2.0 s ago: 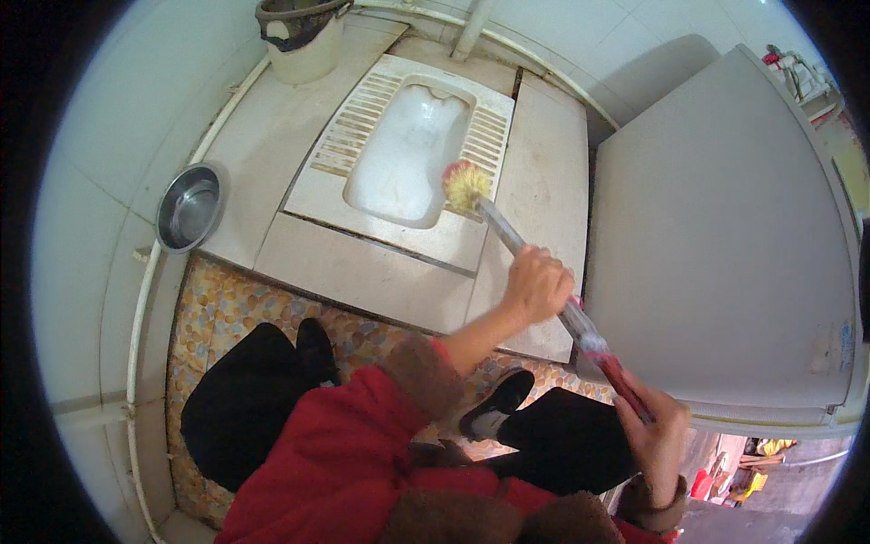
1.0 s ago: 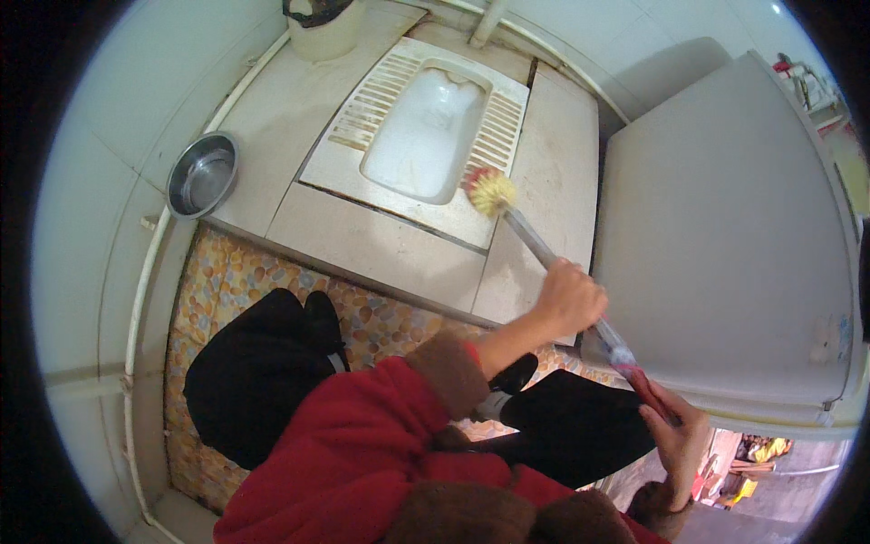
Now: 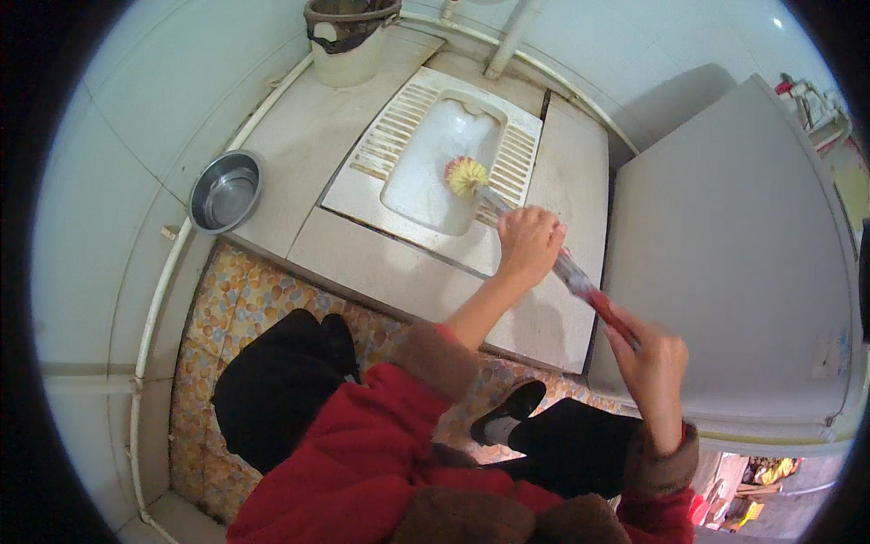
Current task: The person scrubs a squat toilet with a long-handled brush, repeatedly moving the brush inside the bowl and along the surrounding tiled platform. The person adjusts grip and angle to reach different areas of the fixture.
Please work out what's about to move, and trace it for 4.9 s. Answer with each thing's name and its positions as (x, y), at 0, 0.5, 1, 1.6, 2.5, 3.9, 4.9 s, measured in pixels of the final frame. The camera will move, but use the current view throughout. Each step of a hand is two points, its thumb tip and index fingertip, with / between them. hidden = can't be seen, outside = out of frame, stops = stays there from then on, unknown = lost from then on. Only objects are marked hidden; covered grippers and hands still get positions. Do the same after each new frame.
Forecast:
long-handled toilet brush with yellow bristles and red grip: (541, 246) (481, 141) (487, 159) (491, 224) (517, 233) (486, 180) (474, 246)
left hand: (558, 232)/(549, 228) (469, 202)/(457, 196) (460, 209)/(458, 201) (510, 226)/(504, 218) (514, 231)/(513, 223) (486, 191)/(494, 155) (484, 235)/(479, 237)
right hand: (611, 330)/(616, 306) (530, 144)/(531, 134) (539, 179)/(537, 164) (605, 292)/(600, 258) (622, 278)/(623, 251) (566, 271)/(572, 245) (568, 355)/(573, 328)

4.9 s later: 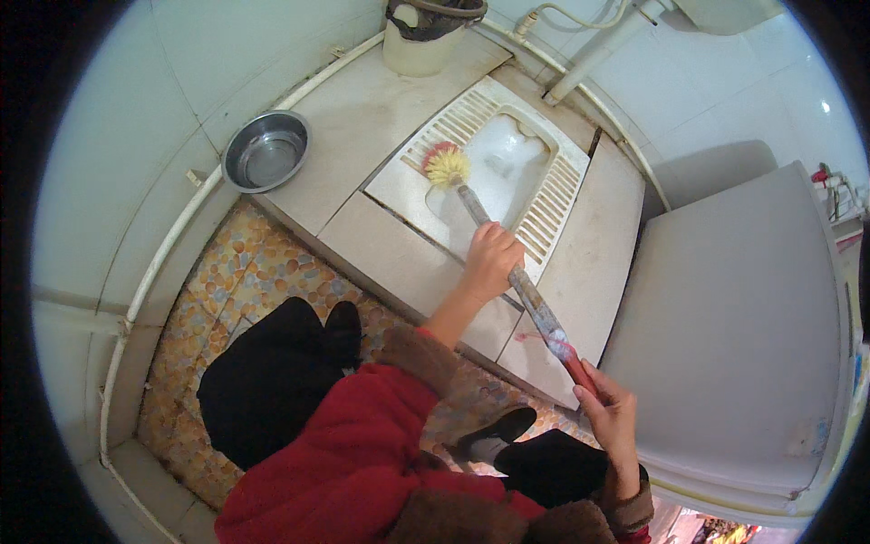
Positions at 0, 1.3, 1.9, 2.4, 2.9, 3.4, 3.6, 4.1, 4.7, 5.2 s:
long-handled toilet brush with yellow bristles and red grip: (513, 271) (496, 363) (573, 424) (571, 417) (508, 348) (529, 375) (548, 384) (528, 368) (550, 378) (570, 398)
left hand: (522, 261)/(518, 262) (478, 329)/(479, 326) (581, 428)/(579, 424) (576, 417)/(577, 414) (498, 319)/(493, 319) (526, 358)/(524, 354) (547, 372)/(547, 366) (525, 354)/(518, 351) (565, 381)/(553, 369) (576, 396)/(568, 389)
right hand: (579, 393)/(588, 368) (549, 462)/(561, 436) (610, 539)/(622, 519) (628, 522)/(640, 502) (577, 447)/(587, 421) (599, 473)/(608, 450) (620, 483)/(630, 462) (593, 468)/(599, 445) (619, 489)/(628, 470) (629, 507)/(637, 488)

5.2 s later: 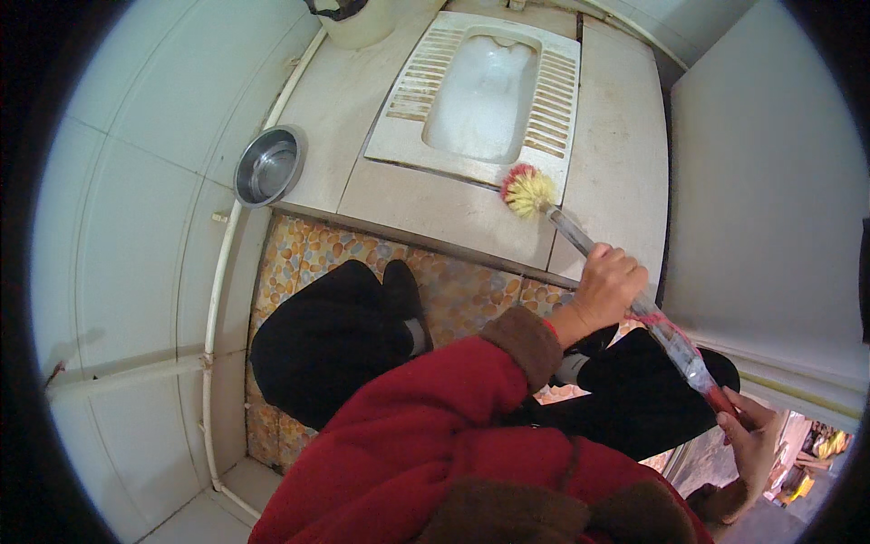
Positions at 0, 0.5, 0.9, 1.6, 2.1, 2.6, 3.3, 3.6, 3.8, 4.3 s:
long-handled toilet brush with yellow bristles and red grip: (629, 292) (566, 232) (562, 180) (523, 89) (506, 81) (485, 89) (473, 120) (482, 85) (483, 61) (484, 70)
left hand: (638, 289)/(627, 283) (567, 217)/(558, 217) (556, 192)/(559, 152) (540, 175)/(538, 145) (539, 106)/(539, 75) (516, 107)/(513, 101) (532, 137)/(523, 140) (519, 100)/(515, 98) (508, 73)/(506, 70) (509, 88)/(504, 83)
right hand: (717, 419)/(725, 393) (667, 351)/(674, 320) (647, 267)/(648, 240) (569, 104)/(574, 98) (578, 143)/(577, 126) (544, 148)/(541, 124) (574, 196)/(566, 167) (549, 137)/(550, 120) (527, 101)/(529, 90) (527, 128)/(531, 111)

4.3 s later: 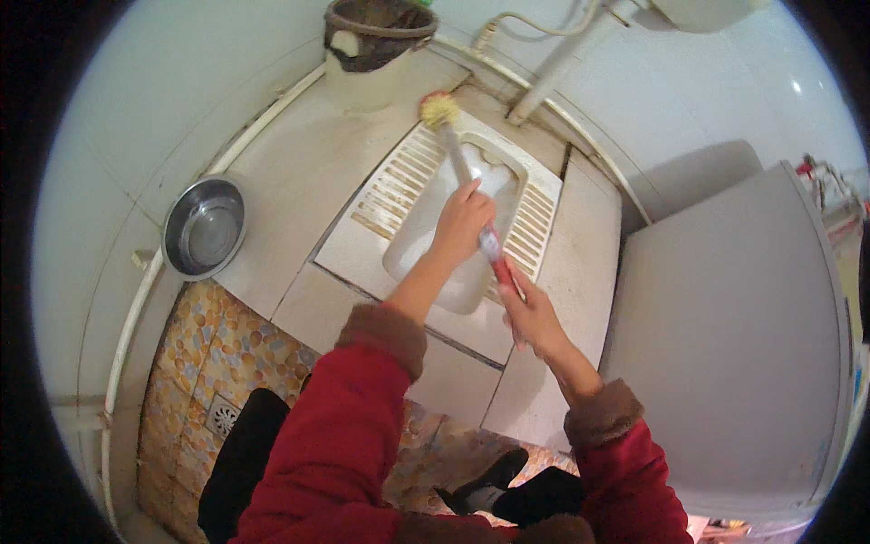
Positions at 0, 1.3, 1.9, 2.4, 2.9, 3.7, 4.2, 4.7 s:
long-handled toilet brush with yellow bristles and red grip: (474, 203) (583, 264) (569, 437) (572, 440) (574, 441) (586, 439) (582, 436) (582, 429)
left hand: (488, 227)/(486, 221) (581, 284)/(587, 282) (581, 475)/(578, 471) (583, 482)/(581, 475) (591, 480)/(590, 476) (607, 477)/(603, 474) (603, 471)/(597, 468) (601, 466)/(597, 462)
right hand: (502, 290)/(507, 265) (590, 337)/(593, 319) (586, 543)/(592, 514) outside/(605, 532) outside/(623, 529) (621, 543)/(632, 522) (616, 540)/(626, 518) (614, 536)/(625, 514)

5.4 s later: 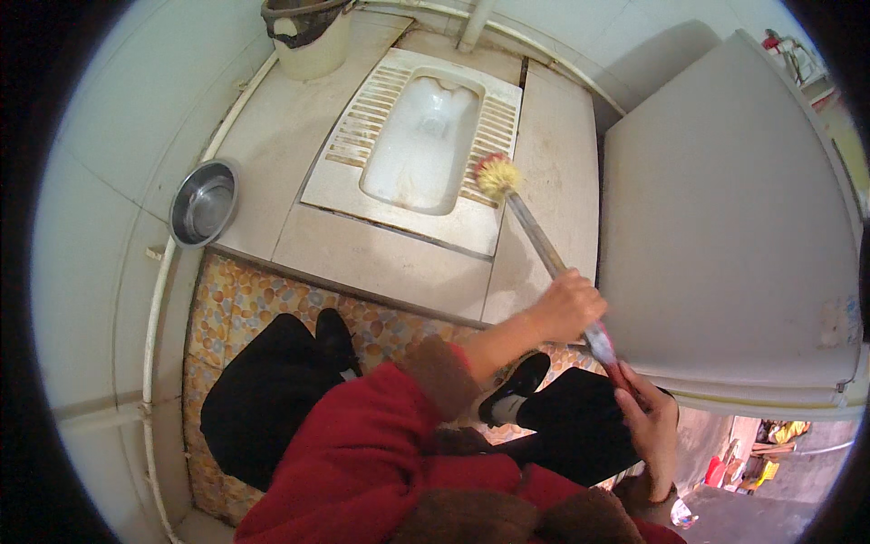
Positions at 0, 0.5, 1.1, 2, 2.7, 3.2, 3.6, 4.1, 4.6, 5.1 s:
long-handled toilet brush with yellow bristles and red grip: (563, 276) (565, 263) (540, 234) (567, 235) (535, 192) (541, 164) (542, 169) (504, 137) (507, 138) (461, 114)
left hand: (595, 318)/(588, 314) (594, 307)/(590, 301) (569, 279)/(567, 273) (587, 278)/(586, 273) (559, 234)/(556, 228) (556, 200)/(557, 194) (561, 205)/(562, 201) (526, 161)/(524, 155) (528, 161)/(524, 154) (495, 123)/(482, 112)
right hand: (620, 396)/(624, 371) (623, 381)/(626, 359) (597, 350)/(603, 324) (613, 342)/(618, 318) (579, 293)/(583, 270) (573, 247)/(578, 230) (575, 257)/(582, 235) (545, 208)/(547, 184) (539, 205)/(543, 180) (492, 105)/(503, 98)

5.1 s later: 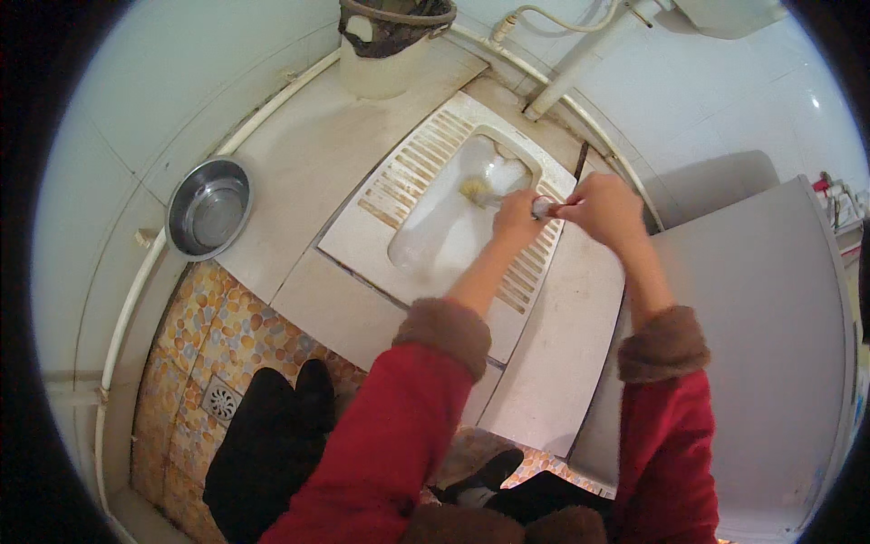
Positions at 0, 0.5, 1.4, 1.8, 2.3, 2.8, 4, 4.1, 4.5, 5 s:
long-handled toilet brush with yellow bristles and red grip: (519, 203) (518, 215) (520, 241) (519, 227) (512, 232) (518, 246) (523, 259) (530, 258) (515, 201) (521, 254)
left hand: (547, 218)/(537, 201) (545, 237)/(540, 216) (527, 250)/(528, 251) (544, 240)/(531, 239) (529, 247)/(510, 238) (537, 263)/(509, 245) (544, 271)/(520, 257) (558, 264)/(541, 263) (532, 190)/(538, 196) (542, 269)/(522, 252)
right hand: (561, 214)/(575, 208) (564, 238)/(573, 229) (541, 310)/(547, 297) (549, 309)/(560, 288) (539, 312)/(548, 296) (540, 331)/(547, 316) (540, 348)/(557, 319) (579, 333)/(590, 308) (550, 196)/(569, 194) (533, 345)/(545, 315)

